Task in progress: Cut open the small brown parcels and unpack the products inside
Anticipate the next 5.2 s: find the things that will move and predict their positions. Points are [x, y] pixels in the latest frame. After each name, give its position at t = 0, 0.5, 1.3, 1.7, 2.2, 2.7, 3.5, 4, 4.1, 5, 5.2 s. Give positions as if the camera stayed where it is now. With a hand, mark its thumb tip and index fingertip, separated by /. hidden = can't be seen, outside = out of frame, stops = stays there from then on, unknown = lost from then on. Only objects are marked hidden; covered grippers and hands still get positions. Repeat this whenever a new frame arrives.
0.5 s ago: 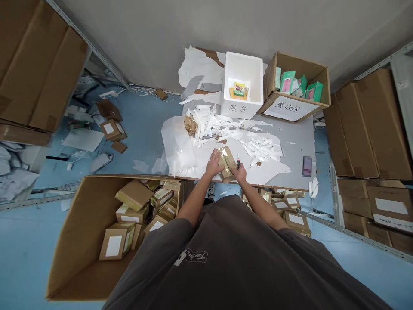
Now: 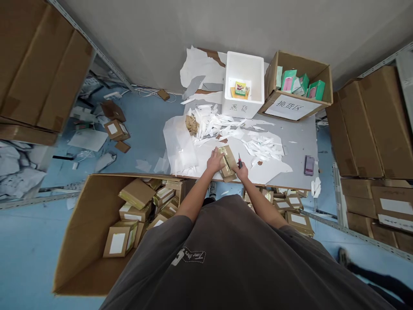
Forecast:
small taped brown parcel: [227, 162] [227, 162] [229, 162] [304, 185] [354, 272] hidden hidden hidden hidden hidden hidden
red and black utility knife: [240, 163] [262, 170] [263, 169] [263, 169] [263, 169] [263, 169] [263, 169] hidden hidden hidden hidden
flat brown parcel with yellow tape: [137, 193] [137, 193] [137, 193] [137, 193] [137, 193] [137, 193] [137, 193] [137, 193] [137, 193] [148, 206] [147, 216]
left hand: [226, 166]/[224, 155] [224, 167]/[222, 154] [233, 174]/[221, 158] [289, 196]/[298, 187] [340, 260]/[357, 255] [293, 200]/[299, 188] [151, 260]/[131, 258] [147, 223]/[132, 223] [149, 213]/[134, 214] [157, 213]/[140, 210] [154, 226]/[138, 220]
right hand: [233, 167]/[238, 166] [261, 166]/[260, 169] [233, 177]/[234, 164] [294, 202]/[302, 193] [349, 285]/[359, 289] [312, 206]/[318, 197] [167, 229]/[149, 220] [141, 208]/[121, 205] [139, 203]/[121, 201] [154, 199]/[136, 205] [156, 210]/[136, 212]

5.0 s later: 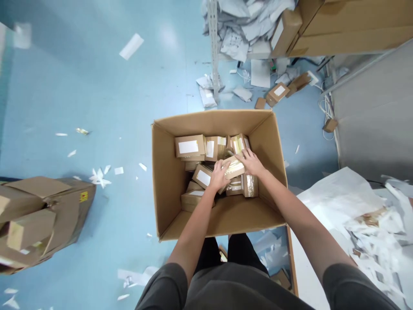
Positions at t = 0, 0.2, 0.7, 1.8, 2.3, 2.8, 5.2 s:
flat brown parcel with yellow tape: [234, 167] [231, 177] [216, 185] hidden hidden hidden hidden
taped brown parcel with white label: [250, 185] [250, 185] [250, 185] [255, 181] [248, 183] [242, 184] [262, 187]
left hand: [229, 180]/[230, 162] [223, 190]/[228, 171] [202, 207]/[199, 186] [243, 198]/[243, 177] [221, 187]/[219, 173] [207, 181]/[212, 170] unknown
right hand: [244, 173]/[235, 155] [240, 187]/[235, 165] [223, 200]/[226, 181] [246, 191]/[268, 184] [234, 189]/[239, 174] [211, 190]/[214, 174] [253, 201]/[277, 194]

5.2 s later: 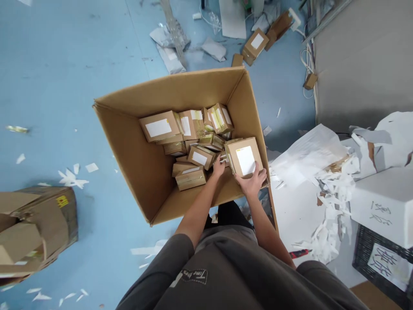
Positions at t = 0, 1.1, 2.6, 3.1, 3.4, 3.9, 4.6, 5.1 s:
taped brown parcel with white label: [244, 158] [266, 189] [301, 216] [316, 227] [312, 232] [310, 231] [298, 218] [299, 218]
right hand: [236, 173]/[257, 162] [264, 219]/[288, 200] [310, 242]/[314, 236] [327, 252]/[332, 245] [338, 250]/[334, 244] [311, 255]/[323, 247] [300, 245]/[312, 234] [295, 244]/[308, 235]

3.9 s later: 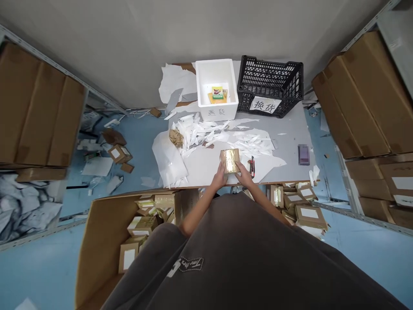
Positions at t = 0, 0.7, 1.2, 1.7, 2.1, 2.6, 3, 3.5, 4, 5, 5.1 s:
red and black utility knife: [252, 166] [252, 166] [252, 166] [252, 166] [252, 166] [252, 166] [252, 166] [252, 168] [251, 159] [236, 163] [240, 168]
left hand: [230, 175]/[225, 160] [223, 178]/[220, 164] [227, 181]/[223, 166] [229, 181]/[225, 167] [222, 165]/[214, 157] [229, 176]/[220, 162] [218, 161]/[209, 154] [224, 173]/[216, 152] [228, 172]/[217, 152] [232, 168]/[219, 151] [232, 168]/[219, 151]
right hand: [236, 174]/[234, 162] [236, 176]/[231, 162] [236, 178]/[231, 165] [237, 178]/[232, 166] [233, 159]/[231, 150] [238, 173]/[233, 160] [227, 158]/[224, 149] [250, 164]/[251, 159] [250, 160]/[252, 157] [233, 171]/[233, 166] [237, 173]/[237, 169]

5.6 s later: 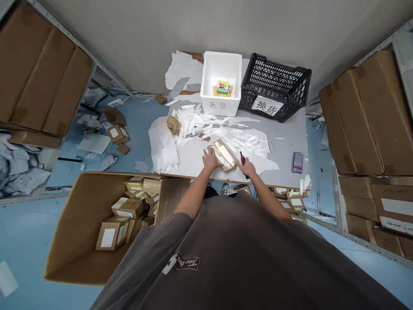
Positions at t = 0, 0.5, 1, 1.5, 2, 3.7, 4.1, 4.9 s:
red and black utility knife: [243, 161] [238, 156] [239, 169] [246, 176] [240, 170] hidden [233, 146] [235, 156]
taped brown parcel with white label: [223, 155] [219, 157] [219, 159] [218, 162] [219, 162] [220, 162] [219, 161] [214, 162]
left hand: [225, 166]/[214, 148] [223, 170]/[227, 162] [223, 171]/[225, 162] [228, 168]/[226, 156] [226, 163]/[223, 153] [225, 160]/[223, 153] [215, 165]/[214, 157] [222, 173]/[223, 164]
right hand: [236, 163]/[241, 163] [230, 160]/[237, 156] [236, 167]/[237, 171] [242, 172]/[243, 178] [238, 171]/[238, 169] unknown

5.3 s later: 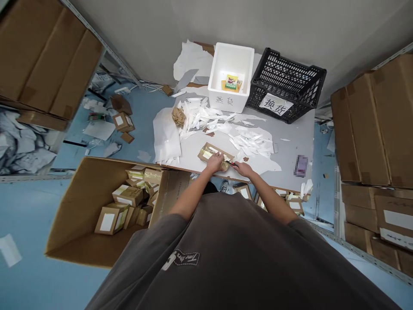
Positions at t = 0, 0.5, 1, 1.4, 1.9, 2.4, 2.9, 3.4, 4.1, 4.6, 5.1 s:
red and black utility knife: [236, 166] [236, 166] [237, 173] [237, 173] [234, 176] [237, 171] [234, 171] [234, 170] [236, 168] [268, 175] [234, 166]
left hand: [221, 170]/[224, 157] [221, 171]/[224, 156] [221, 172]/[224, 157] [222, 172]/[224, 157] [222, 169]/[224, 158] [220, 162]/[221, 147] [223, 163]/[221, 151] [224, 164]/[220, 153] [226, 164]/[220, 153] [222, 160]/[218, 152] [221, 159]/[217, 153]
right hand: [234, 167]/[235, 168] [234, 168]/[235, 169] [229, 168]/[235, 171] [229, 169]/[234, 172] [229, 172]/[232, 177] [236, 171]/[233, 170] [232, 173]/[232, 170] [233, 172]/[233, 168] [234, 169]/[236, 168] [265, 176]/[267, 175] [235, 167]/[236, 164]

